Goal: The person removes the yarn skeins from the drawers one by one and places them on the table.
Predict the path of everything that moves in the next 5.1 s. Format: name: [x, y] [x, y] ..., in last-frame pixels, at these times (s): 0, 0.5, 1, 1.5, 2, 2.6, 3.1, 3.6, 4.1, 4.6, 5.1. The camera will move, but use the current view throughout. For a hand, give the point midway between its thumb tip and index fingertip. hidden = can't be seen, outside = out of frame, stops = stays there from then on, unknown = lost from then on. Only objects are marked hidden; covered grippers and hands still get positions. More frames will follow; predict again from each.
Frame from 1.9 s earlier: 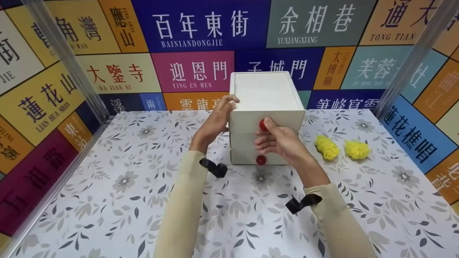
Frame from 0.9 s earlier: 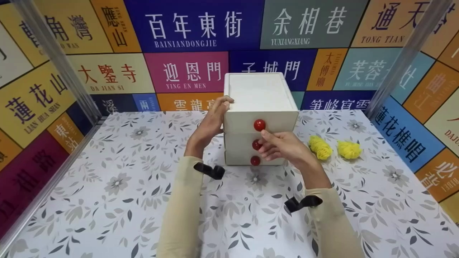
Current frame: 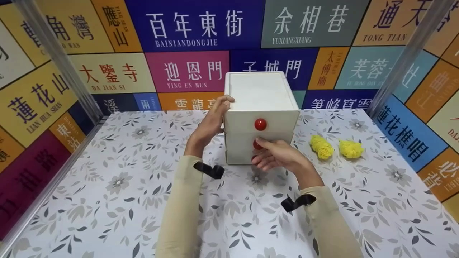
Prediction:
white drawer with red knob: [255, 141] [256, 141] [257, 142] [257, 143] [258, 145] [260, 149] [261, 155] [262, 159] [263, 162] [263, 164] [264, 166]
right hand: [259, 144] [258, 144] [260, 147] [259, 147] [260, 151] [261, 159] [262, 168] [263, 176] [263, 185] [265, 192] [266, 200]

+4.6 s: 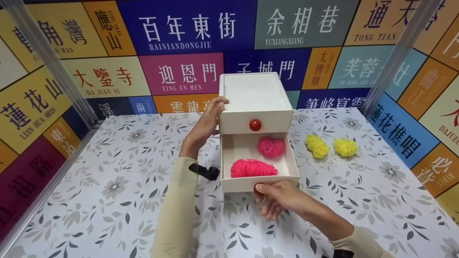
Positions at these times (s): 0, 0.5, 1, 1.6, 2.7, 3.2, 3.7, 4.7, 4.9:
long bright pink yarn skein: [253, 169] [253, 169] [253, 169] [253, 169] [253, 169] [253, 169] [253, 169] [248, 180] [250, 177]
right hand: [261, 192] [262, 200] [262, 205] [262, 206] [274, 192] [262, 165] [258, 165] [255, 175] [258, 171]

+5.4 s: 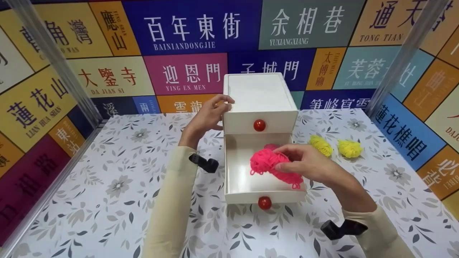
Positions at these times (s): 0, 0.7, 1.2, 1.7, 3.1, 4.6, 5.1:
long bright pink yarn skein: [276, 166] [313, 145] [326, 145] [330, 155] [330, 170] hidden hidden
right hand: [277, 157] [318, 135] [331, 135] [333, 147] [333, 157] [293, 142] [279, 149]

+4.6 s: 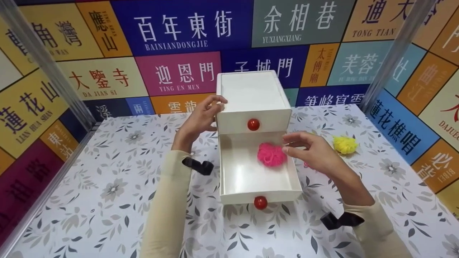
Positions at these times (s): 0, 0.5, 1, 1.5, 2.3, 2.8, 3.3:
round pink yarn ball: [272, 155] [272, 155] [272, 155] [268, 156] [264, 156] [273, 146] [293, 140]
right hand: [288, 140] [274, 148] [265, 154] [269, 160] [262, 154] [272, 140] [294, 131]

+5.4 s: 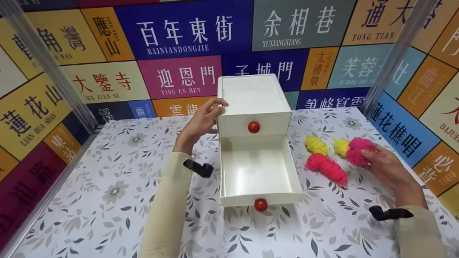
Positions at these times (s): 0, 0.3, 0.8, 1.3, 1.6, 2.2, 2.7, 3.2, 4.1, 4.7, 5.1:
round pink yarn ball: hidden [358, 159] [360, 166] [361, 167] [353, 168] stops

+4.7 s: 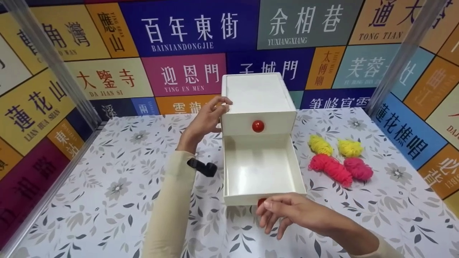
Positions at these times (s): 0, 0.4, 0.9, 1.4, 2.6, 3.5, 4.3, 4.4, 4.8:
white drawer with red knob: [263, 171] [263, 171] [263, 171] [262, 171] [260, 161] [258, 153] [255, 144] stops
right hand: [265, 209] [262, 216] [262, 213] [261, 205] [259, 182] [257, 161] [256, 145] stops

